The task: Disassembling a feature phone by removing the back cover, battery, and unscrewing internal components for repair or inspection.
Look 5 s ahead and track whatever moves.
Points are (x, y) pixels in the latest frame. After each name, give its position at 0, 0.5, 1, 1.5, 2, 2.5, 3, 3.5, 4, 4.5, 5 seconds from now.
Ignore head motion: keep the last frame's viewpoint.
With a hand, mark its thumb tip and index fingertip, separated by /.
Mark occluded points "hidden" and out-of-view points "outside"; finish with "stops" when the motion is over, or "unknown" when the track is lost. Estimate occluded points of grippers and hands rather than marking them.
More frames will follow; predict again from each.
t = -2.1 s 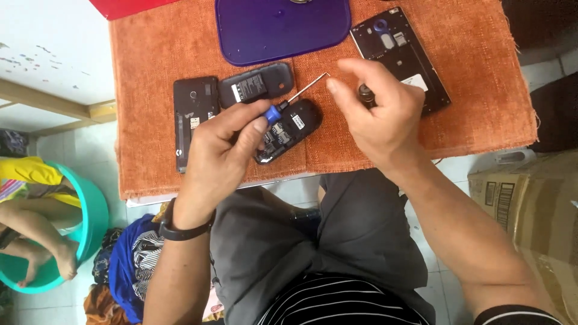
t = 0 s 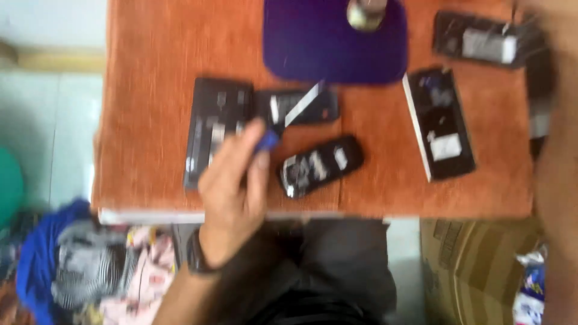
blue-handled screwdriver: (274, 134) (280, 164) (260, 174) stops
black precision screwdriver: hidden (360, 177) (312, 184) (291, 182) (299, 151) (280, 154) (281, 155) (281, 159) (291, 151) (285, 162) (309, 144)
black feature phone with open back: (322, 166) (322, 166) (322, 166) (315, 167) (313, 169) (303, 173) (301, 175) (296, 180) (303, 178) (295, 184) (288, 208)
left hand: (262, 154)/(258, 125) (272, 161)/(272, 149) (303, 202)/(275, 168) (301, 199)/(276, 162) (302, 198)/(276, 159) (302, 195)/(273, 165) (303, 194)/(274, 166) (302, 194)/(273, 162) (303, 196)/(276, 162) (302, 195)/(278, 158) (271, 269)/(248, 240)

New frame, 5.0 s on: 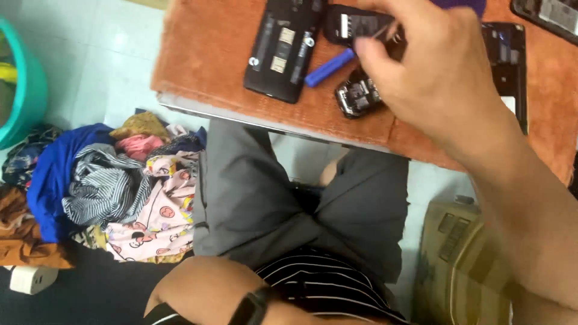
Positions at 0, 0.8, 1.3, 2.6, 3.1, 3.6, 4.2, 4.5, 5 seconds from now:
black precision screwdriver: (394, 41) (383, 62) (370, 68) (380, 57) (371, 63) (373, 64) (377, 64) (374, 65) (380, 57)
black feature phone with open back: (366, 93) (356, 103) (366, 107) (373, 107) stops
left hand: (329, 160)/(319, 120) (365, 116)/(338, 87) (356, 134)/(341, 86) (355, 134)/(340, 86) (355, 134)/(343, 84) (356, 134)/(346, 75) (356, 133)/(347, 76) (357, 133)/(344, 82) (355, 133)/(341, 85)
right hand: (367, 40)/(361, 15) (364, 58)/(347, 27) (373, 66)/(324, 26) (364, 49)/(375, 52) (369, 68)/(354, 54) (381, 66)/(351, 48) (373, 64)/(336, 26) (378, 68)/(333, 23) (365, 60)/(345, 34)

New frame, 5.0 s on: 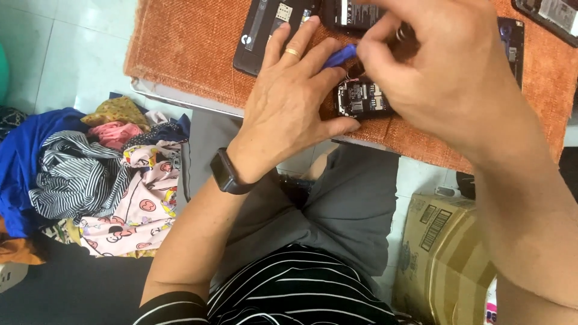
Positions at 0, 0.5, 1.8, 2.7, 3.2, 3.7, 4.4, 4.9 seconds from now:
blue-handled screwdriver: (346, 53) (346, 53) (346, 53) (346, 53) (346, 53) (346, 53) (362, 46) (317, 80)
black precision screwdriver: (390, 43) (385, 49) (395, 44) (392, 44) (375, 39) (391, 40) (466, 77) (475, 60)
left hand: (354, 125)/(342, 73) (354, 126)/(345, 68) (354, 124)/(347, 65) (353, 125)/(344, 69) (355, 126)/(342, 69) (356, 125)/(349, 68) (324, 62)/(336, 45) (273, 93)/(278, 75)
right hand: (374, 45)/(353, 15) (371, 52)/(346, 2) (366, 43)/(375, 23) (372, 51)/(368, 9) (369, 59)/outside (392, 55)/outside (495, 14)/(484, 2) (545, 16)/(525, 12)

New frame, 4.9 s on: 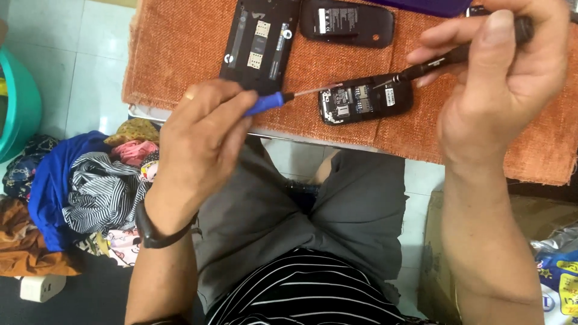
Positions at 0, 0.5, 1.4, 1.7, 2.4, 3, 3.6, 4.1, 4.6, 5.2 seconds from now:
blue-handled screwdriver: (275, 99) (268, 101) (258, 102) stops
black precision screwdriver: (443, 61) (425, 63) (356, 70) (354, 72) (352, 73) (363, 59) (380, 57) (379, 58) (380, 57) (361, 55)
left hand: (253, 110)/(254, 93) (239, 113)/(243, 97) (233, 114)/(239, 99) (232, 114)/(240, 99) (233, 114)/(240, 100) (236, 114)/(241, 101) (237, 114)/(241, 101) stops
right hand: (502, 13)/(487, 9) (483, 19)/(472, 12) (374, 37)/(375, 27) (371, 39)/(373, 29) (369, 41)/(372, 30) (358, 56)/(343, 30) (364, 44)/(350, 35) (366, 44)/(350, 36) (364, 45)/(350, 37) (341, 51)/(323, 6)

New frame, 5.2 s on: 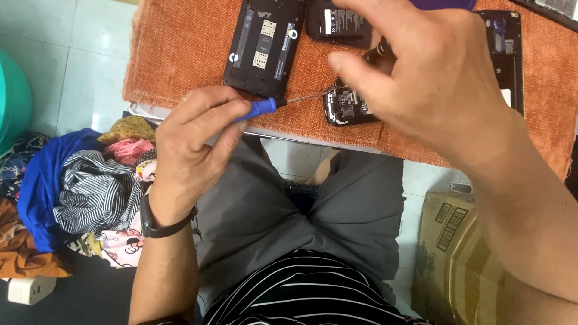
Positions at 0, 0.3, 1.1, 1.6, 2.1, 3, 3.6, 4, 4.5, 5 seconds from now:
blue-handled screwdriver: (270, 106) (269, 106) (269, 106) (274, 110) (303, 105) (315, 79) (312, 76) (312, 76) (312, 76) (319, 70)
black precision screwdriver: (372, 56) (365, 56) (363, 58) (368, 55) (377, 55) (376, 56) (382, 58) (372, 65) (373, 63) (402, 53)
black feature phone with open back: (356, 105) (356, 105) (356, 105) (356, 105) (356, 105) (356, 105) (356, 105) (358, 111) (361, 109) (371, 106)
left hand: (244, 116)/(249, 105) (244, 116)/(249, 104) (246, 118)/(249, 105) (263, 121)/(262, 109) (300, 120)/(296, 108) (310, 84)/(312, 82) (357, 129)/(329, 81) (350, 126)/(336, 82) (347, 124)/(331, 86) (325, 94)/(325, 81)
right hand: (351, 52)/(336, 6) (355, 57)/(324, 3) (359, 59)/(324, 2) (366, 54)/(328, 15) (363, 44)/(349, 13) (367, 55)/(337, 15) (361, 57)/(348, 11) (376, 71)/(337, 12) (375, 69)/(331, 11) (395, 48)/(383, 47)

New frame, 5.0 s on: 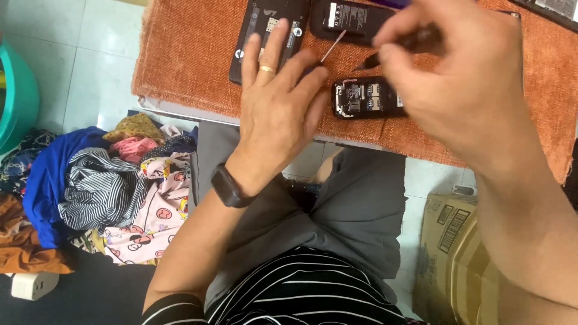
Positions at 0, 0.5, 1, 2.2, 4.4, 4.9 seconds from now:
blue-handled screwdriver: (322, 61) (312, 93) (314, 95) (347, 60) outside outside
black precision screwdriver: (402, 45) (428, 108) (423, 111) (437, 132) hidden hidden
left hand: (327, 87)/(327, 74) (305, 101)/(303, 96) (305, 102)/(305, 98) (322, 71)/(331, 60) outside outside
right hand: (395, 41)/(384, 39) (408, 97)/(414, 70) (403, 102)/(414, 79) (453, 84)/(454, 57) unknown

